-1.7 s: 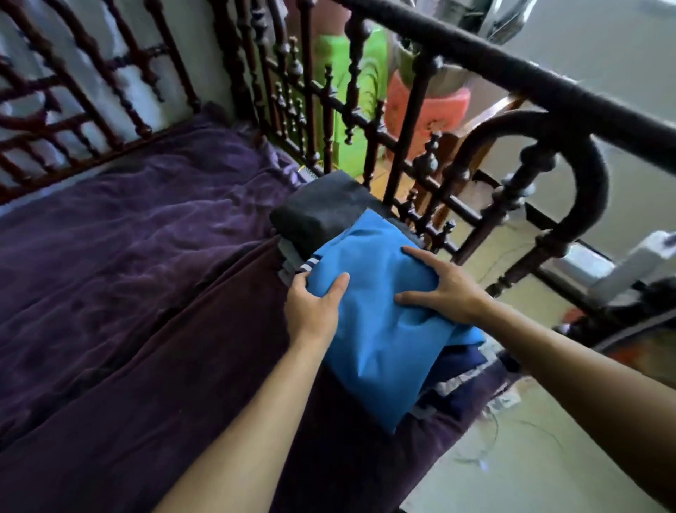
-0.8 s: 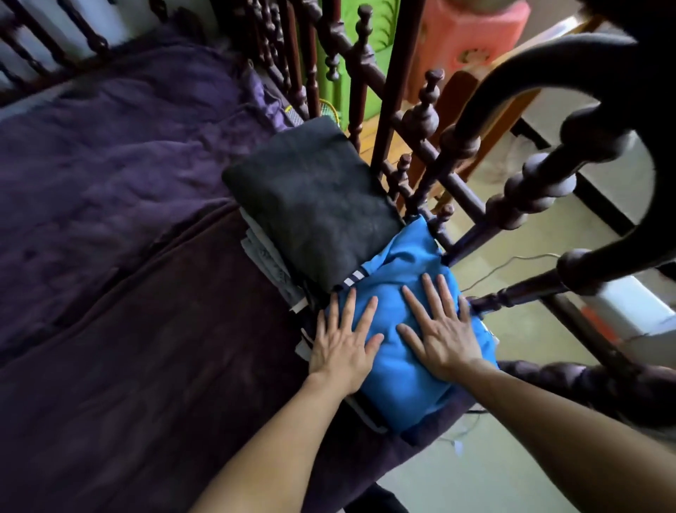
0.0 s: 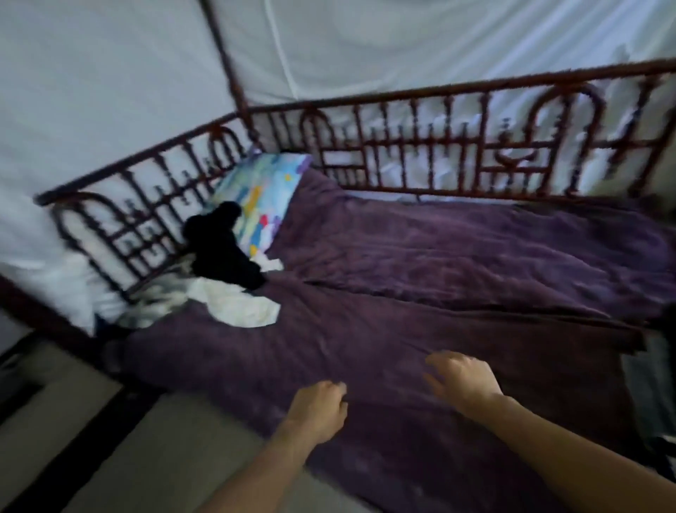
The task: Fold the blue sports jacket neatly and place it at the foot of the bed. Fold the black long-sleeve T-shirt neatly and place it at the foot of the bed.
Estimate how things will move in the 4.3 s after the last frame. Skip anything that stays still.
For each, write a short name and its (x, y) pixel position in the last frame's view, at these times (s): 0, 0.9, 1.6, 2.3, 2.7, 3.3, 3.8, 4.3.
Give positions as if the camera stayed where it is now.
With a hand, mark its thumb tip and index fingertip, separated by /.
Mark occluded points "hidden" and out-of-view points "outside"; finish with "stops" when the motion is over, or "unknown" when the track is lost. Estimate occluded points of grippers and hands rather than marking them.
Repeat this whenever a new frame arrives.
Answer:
black T-shirt: (220, 249) (220, 249) (220, 249) (220, 249) (210, 231) (173, 239) (226, 252) (229, 246)
left hand: (347, 398)/(342, 394) (68, 359)/(69, 363) (107, 311)/(110, 313) (152, 305)/(156, 307) (144, 295)/(147, 299) (158, 239)/(165, 227) (159, 212)/(157, 217) (158, 161)/(164, 169)
right hand: (422, 371)/(425, 366) (162, 311)/(168, 304) (183, 295)/(189, 292) (194, 274)/(203, 260) (209, 249)/(206, 255) (127, 162)/(123, 170) (237, 163)/(250, 163) (283, 214)/(302, 197)

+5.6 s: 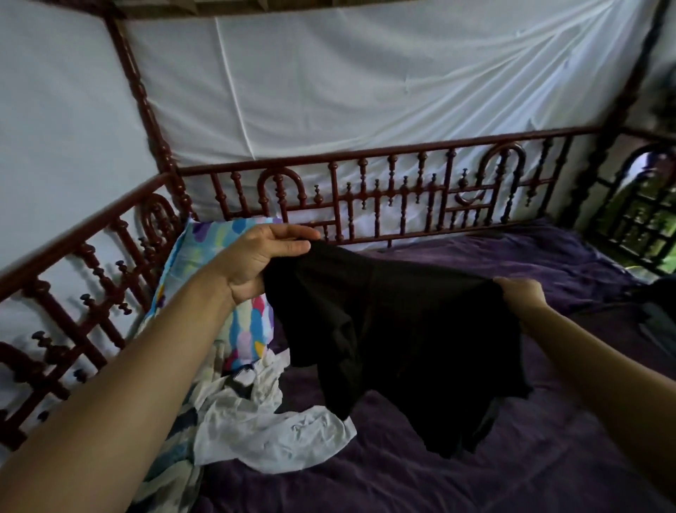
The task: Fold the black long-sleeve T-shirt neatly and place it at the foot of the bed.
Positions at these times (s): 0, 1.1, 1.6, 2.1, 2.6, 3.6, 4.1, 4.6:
black T-shirt: (407, 333) (478, 351) (426, 341) (479, 376) (558, 445) (561, 441) (588, 433) (584, 444)
left hand: (309, 251)/(321, 237) (458, 272)/(433, 269) (330, 237)/(336, 230) (438, 215)/(442, 222) (567, 315)/(563, 310) (603, 377)/(600, 366) (566, 350)/(561, 340) (485, 382)/(478, 380)
right hand: (493, 280)/(488, 294) (534, 287)/(525, 266) (542, 302)/(549, 300) (605, 304)/(596, 321) outside outside outside (626, 366)/(630, 363)

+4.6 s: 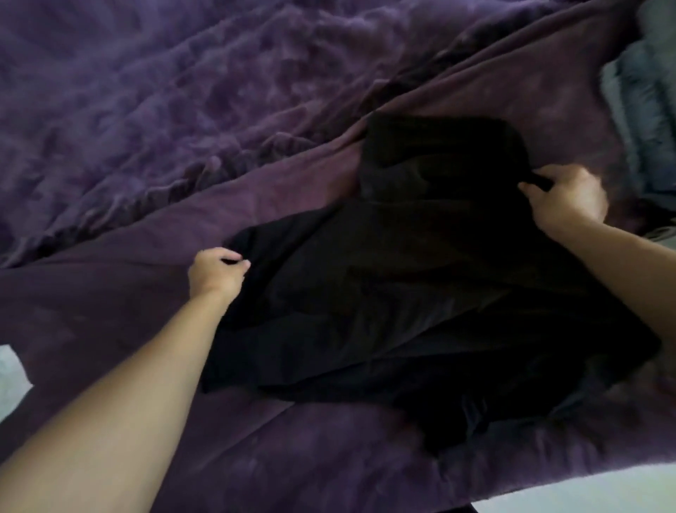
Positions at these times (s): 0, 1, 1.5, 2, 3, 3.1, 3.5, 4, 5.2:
black T-shirt: (423, 291) (403, 266) (388, 350) (382, 404) (389, 266) (386, 264) (387, 263) (390, 262) (362, 284)
left hand: (248, 261)/(241, 255) (253, 363)/(241, 358) (203, 457)/(194, 468) outside (291, 251)/(280, 237) (341, 249)/(337, 234) (355, 239)/(349, 226) (395, 177)/(370, 162) (317, 312)/(320, 296)
right hand: (520, 184)/(534, 173) (407, 457)/(401, 411) (538, 474)/(507, 426) outside/(549, 502) (469, 145)/(490, 118) (484, 153)/(490, 125) (520, 258)/(477, 264) (478, 162)/(487, 139) (455, 226)/(464, 212)

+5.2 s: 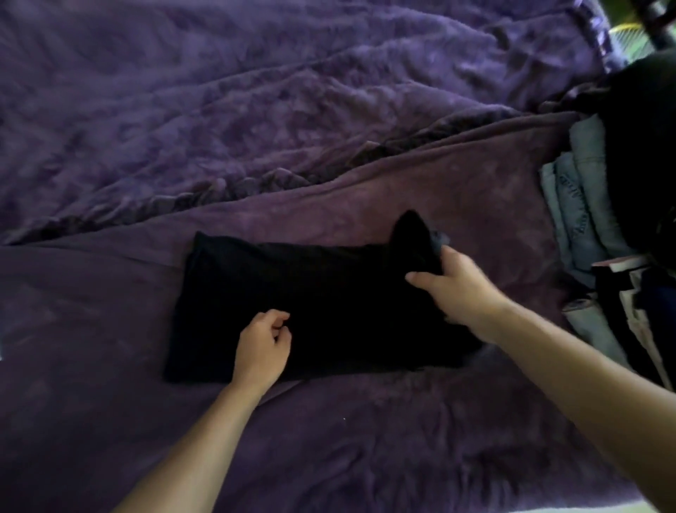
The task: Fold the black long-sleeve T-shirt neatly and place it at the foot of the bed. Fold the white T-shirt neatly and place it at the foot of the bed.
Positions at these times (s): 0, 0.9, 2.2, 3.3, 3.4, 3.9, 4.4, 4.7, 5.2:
black T-shirt: (327, 307) (290, 310) (196, 323) hidden hidden outside outside outside hidden
left hand: (285, 327)/(291, 313) (311, 346)/(313, 323) (227, 287)/(223, 231) outside outside outside outside outside/(636, 446) outside
right hand: (407, 270)/(416, 260) (384, 293)/(399, 286) (249, 299)/(267, 255) outside outside outside outside outside outside

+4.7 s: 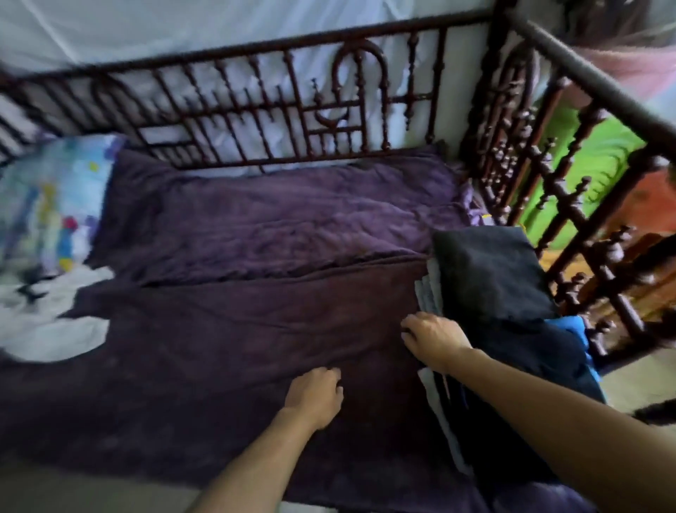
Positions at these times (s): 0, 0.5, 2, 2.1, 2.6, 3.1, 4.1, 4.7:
white printed T-shirt: (48, 317) (48, 317) (48, 317) (48, 317) (4, 307) outside outside outside
left hand: (341, 382)/(338, 376) (32, 497)/(38, 491) outside outside outside outside outside outside
right hand: (401, 331)/(403, 324) (128, 390)/(138, 386) (12, 312)/(24, 309) (24, 302)/(33, 295) (23, 272)/(18, 276) outside outside outside

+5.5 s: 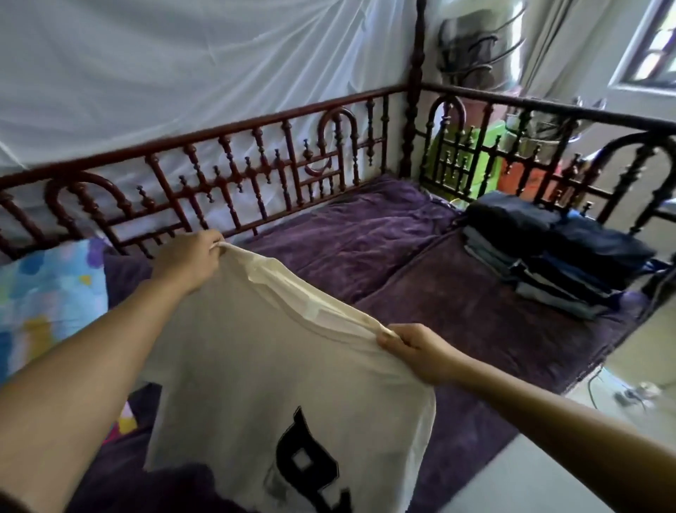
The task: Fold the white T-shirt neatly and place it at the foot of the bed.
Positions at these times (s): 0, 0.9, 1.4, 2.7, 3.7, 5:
white printed T-shirt: (290, 397) (467, 331) (433, 344) (430, 338) (438, 340) (409, 306)
left hand: (221, 243)/(221, 246) (434, 259)/(432, 257) (343, 349)/(334, 336) (390, 430)/(388, 433) (408, 455)/(410, 444) (388, 324)/(382, 318)
right hand: (376, 336)/(398, 354) (523, 311)/(527, 318) (417, 298)/(413, 284) (514, 378)/(512, 379) (549, 353)/(551, 358) (411, 258)/(412, 258)

